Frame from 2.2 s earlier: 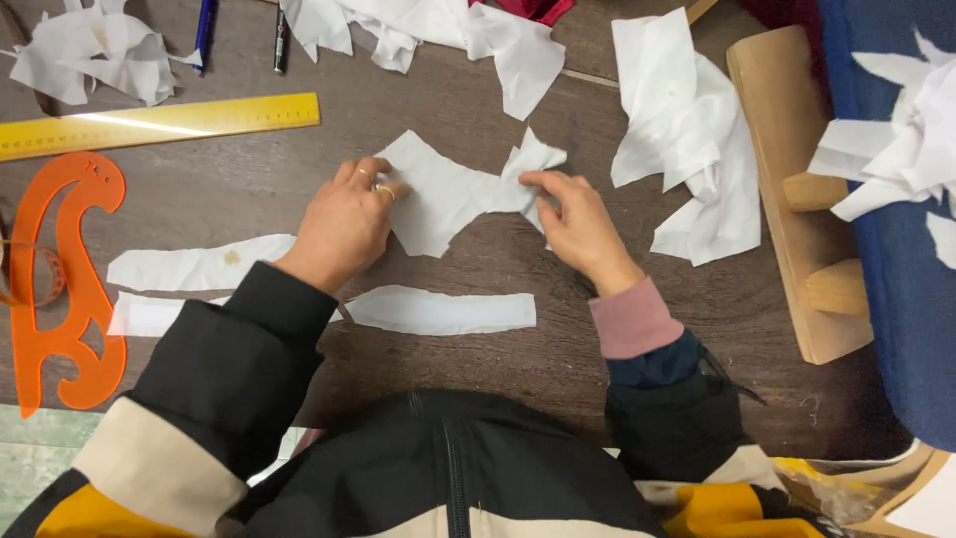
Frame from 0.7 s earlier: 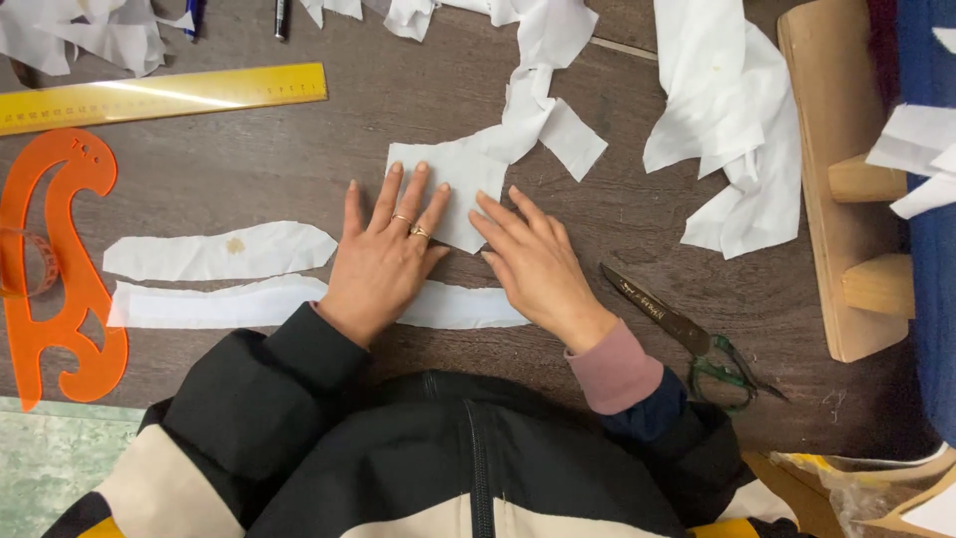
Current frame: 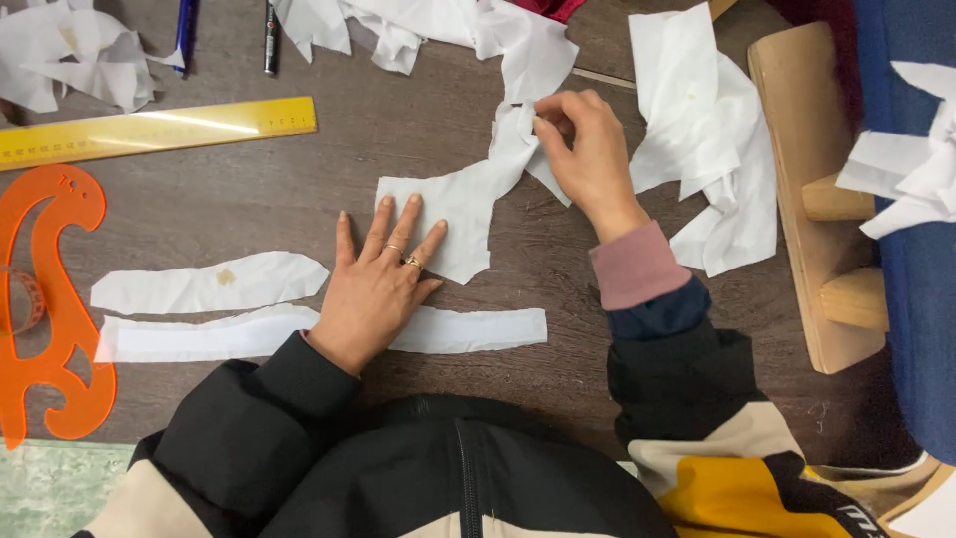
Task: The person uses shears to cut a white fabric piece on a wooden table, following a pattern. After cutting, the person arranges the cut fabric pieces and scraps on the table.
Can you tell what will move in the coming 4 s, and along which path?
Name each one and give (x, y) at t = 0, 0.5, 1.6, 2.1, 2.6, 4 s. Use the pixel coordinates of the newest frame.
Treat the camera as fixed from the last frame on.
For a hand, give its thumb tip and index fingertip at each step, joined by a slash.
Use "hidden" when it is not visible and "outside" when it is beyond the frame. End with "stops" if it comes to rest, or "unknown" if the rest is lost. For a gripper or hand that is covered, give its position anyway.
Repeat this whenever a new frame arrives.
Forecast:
irregular white fabric piece: (456, 206) (460, 201) (486, 191) (506, 189) (462, 178) (447, 180)
left hand: (439, 284)/(443, 222) (422, 275)/(434, 221) (409, 232)/(408, 211) (481, 294)/(504, 255) (431, 285)/(424, 238) (357, 168)/(359, 156)
right hand: (539, 121)/(535, 116) (547, 114)/(545, 101) (587, 136)/(578, 124) (612, 129)/(605, 109) (460, 88)/(445, 77) (457, 281)/(449, 266)

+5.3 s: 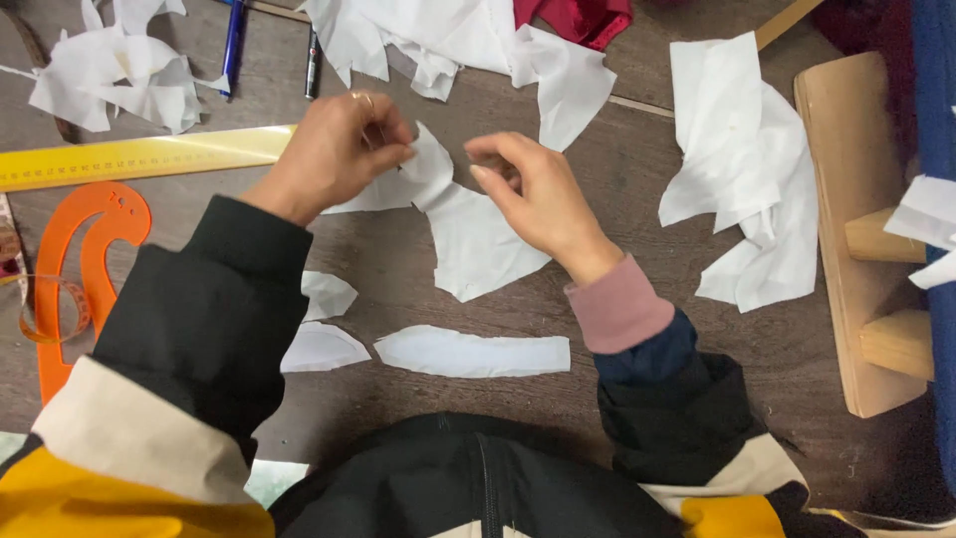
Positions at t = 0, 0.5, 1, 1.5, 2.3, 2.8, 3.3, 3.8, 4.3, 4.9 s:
left hand: (409, 153)/(402, 146) (420, 212)/(420, 201) (417, 220)/(428, 184) (400, 182)/(392, 168) (394, 190)/(400, 174) (403, 201)/(418, 185) (388, 314)/(388, 305) (382, 345)/(375, 335) (401, 362)/(391, 343) (402, 361)/(395, 342)
right hand: (475, 170)/(464, 152) (459, 183)/(448, 172) (469, 197)/(459, 186) (479, 187)/(469, 173) (530, 223)/(514, 205) (527, 266)/(509, 254) (566, 317)/(563, 308) (574, 349)/(579, 337) (570, 351)/(578, 338) (568, 349)/(570, 345)

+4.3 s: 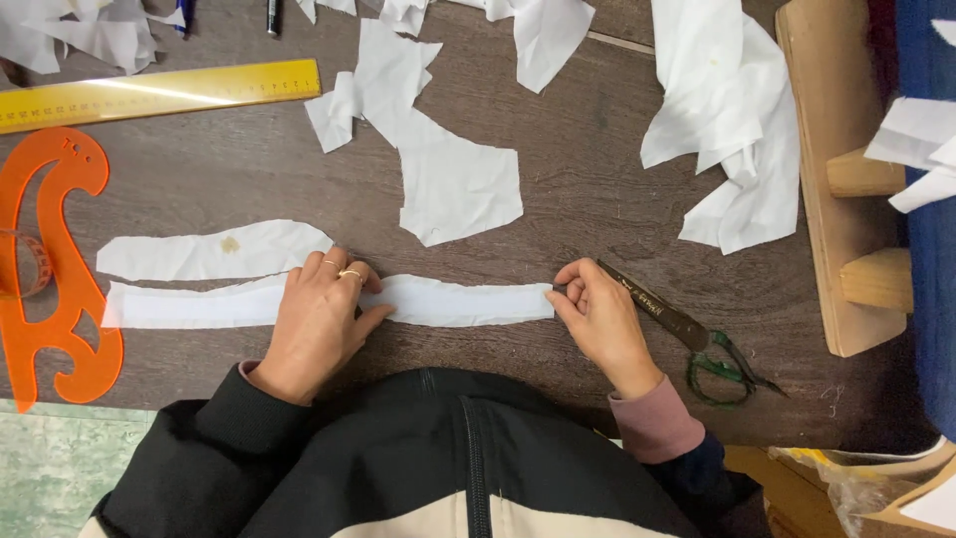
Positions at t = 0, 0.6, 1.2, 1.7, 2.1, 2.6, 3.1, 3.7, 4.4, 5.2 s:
white fabric strip: (459, 296) (459, 296) (479, 314) (501, 280) (660, 212) (526, 256) (505, 282) (506, 283) (508, 284) (517, 241)
translucent curved pattern strip: (459, 308) (459, 308) (459, 305) (456, 329) (463, 343) stops
left hand: (382, 314)/(370, 295) (383, 314)/(375, 293) (381, 329)/(376, 317) (378, 341)/(370, 322) (413, 332)/(377, 327) (421, 241)/(415, 231) (426, 239)/(415, 233) (416, 237)/(408, 232) (391, 228)/(385, 221) (475, 287)/(479, 267)
right hand: (553, 298)/(561, 285) (551, 297)/(554, 293) (561, 294)/(565, 290) (599, 256)/(606, 250) (696, 197)/(718, 180) (552, 249)/(518, 222) (503, 246)/(462, 201) (504, 248)/(459, 201) (505, 249)/(462, 202) (592, 180)/(567, 173)

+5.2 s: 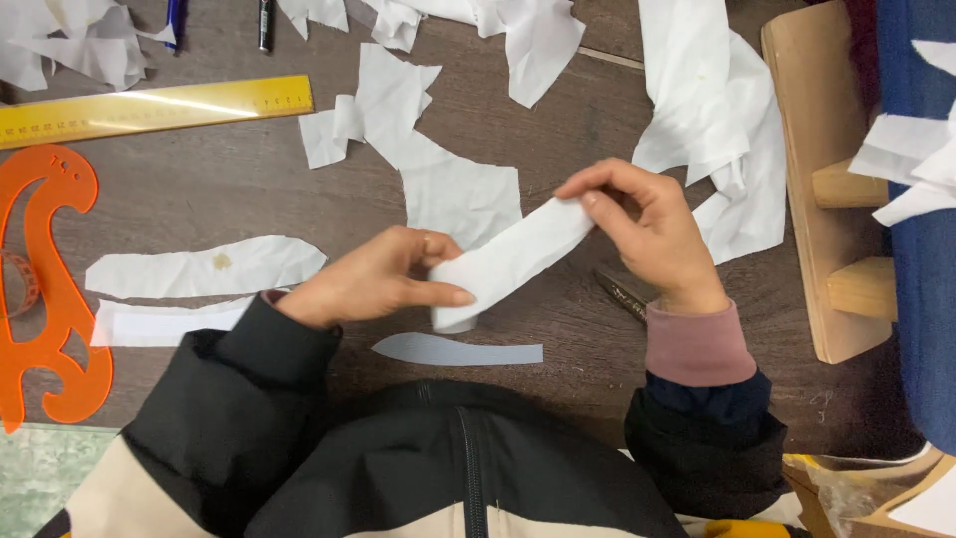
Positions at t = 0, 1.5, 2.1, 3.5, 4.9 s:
white fabric strip: (511, 257) (507, 217) (507, 215) (508, 210) (507, 195)
left hand: (470, 302)/(473, 281) (424, 232)/(412, 231) (424, 232)/(414, 232) (422, 226)/(411, 225) (415, 199)/(412, 205)
right hand: (584, 197)/(559, 190) (592, 209)/(585, 193) (594, 208)/(587, 194) (597, 205)/(590, 191) (596, 187)/(588, 177)

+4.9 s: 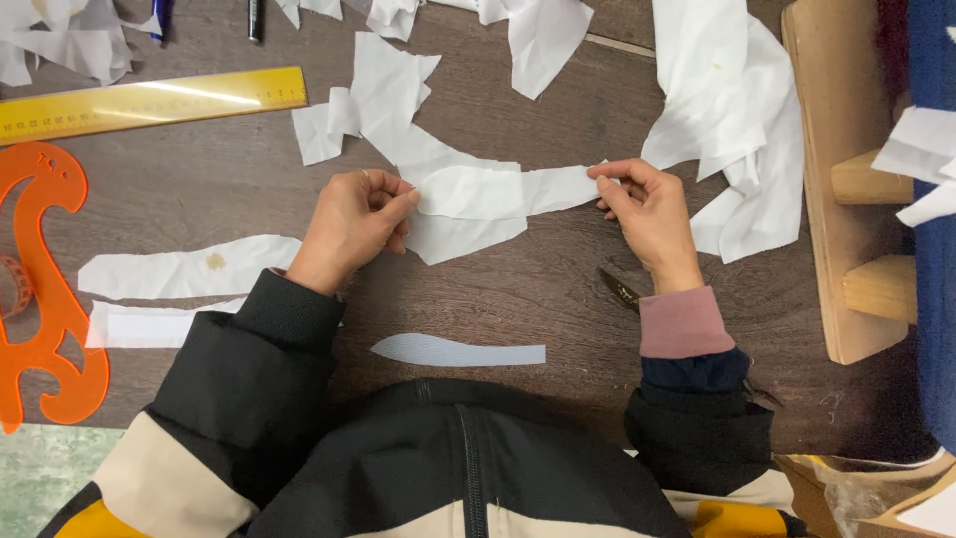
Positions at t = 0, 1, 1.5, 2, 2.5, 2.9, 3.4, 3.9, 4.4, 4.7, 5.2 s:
white fabric strip: (509, 191) (510, 206) (509, 208) (510, 208) (512, 211) (512, 212) (513, 212) (511, 194) stops
left hand: (413, 197)/(410, 202) (405, 215)/(400, 221) (409, 215)/(401, 221) (409, 216)/(402, 221) (411, 217)/(402, 222) (412, 218)/(403, 223) (413, 216)/(406, 223) (404, 198)/(399, 202) stops
right hand: (602, 183)/(594, 172) (613, 188)/(603, 189) (604, 195)/(593, 194) (608, 193)/(596, 194) (615, 195)/(603, 196) (614, 195)/(604, 196) (615, 196)/(604, 197) (608, 183)/(597, 182) (614, 180)/(603, 179) (609, 178)/(598, 176) (610, 175)/(600, 170)

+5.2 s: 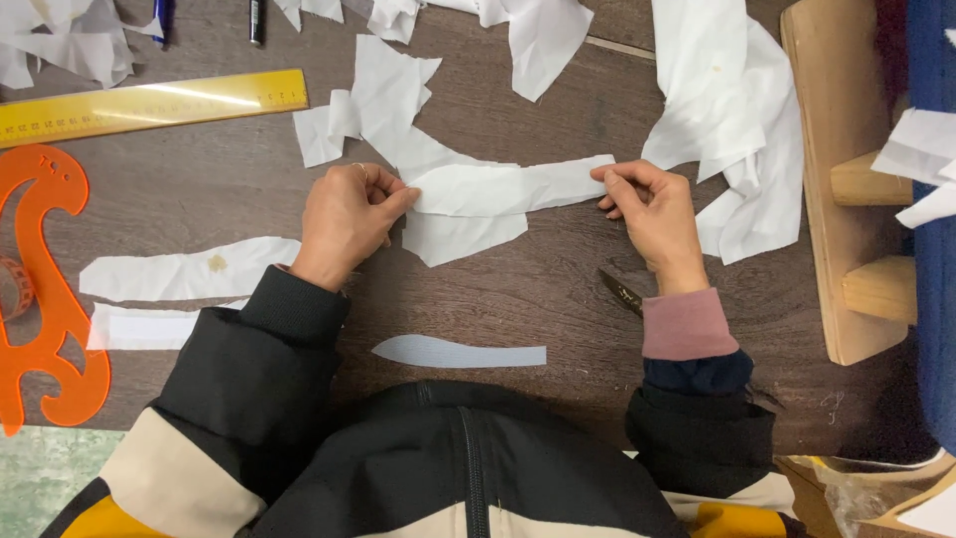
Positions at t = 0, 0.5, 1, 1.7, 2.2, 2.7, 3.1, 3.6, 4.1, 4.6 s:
left hand: (407, 196)/(400, 199) (402, 176)/(399, 201) (388, 168)/(394, 188) (404, 198)/(389, 189) (407, 198)/(396, 186) (406, 196)/(397, 184) stops

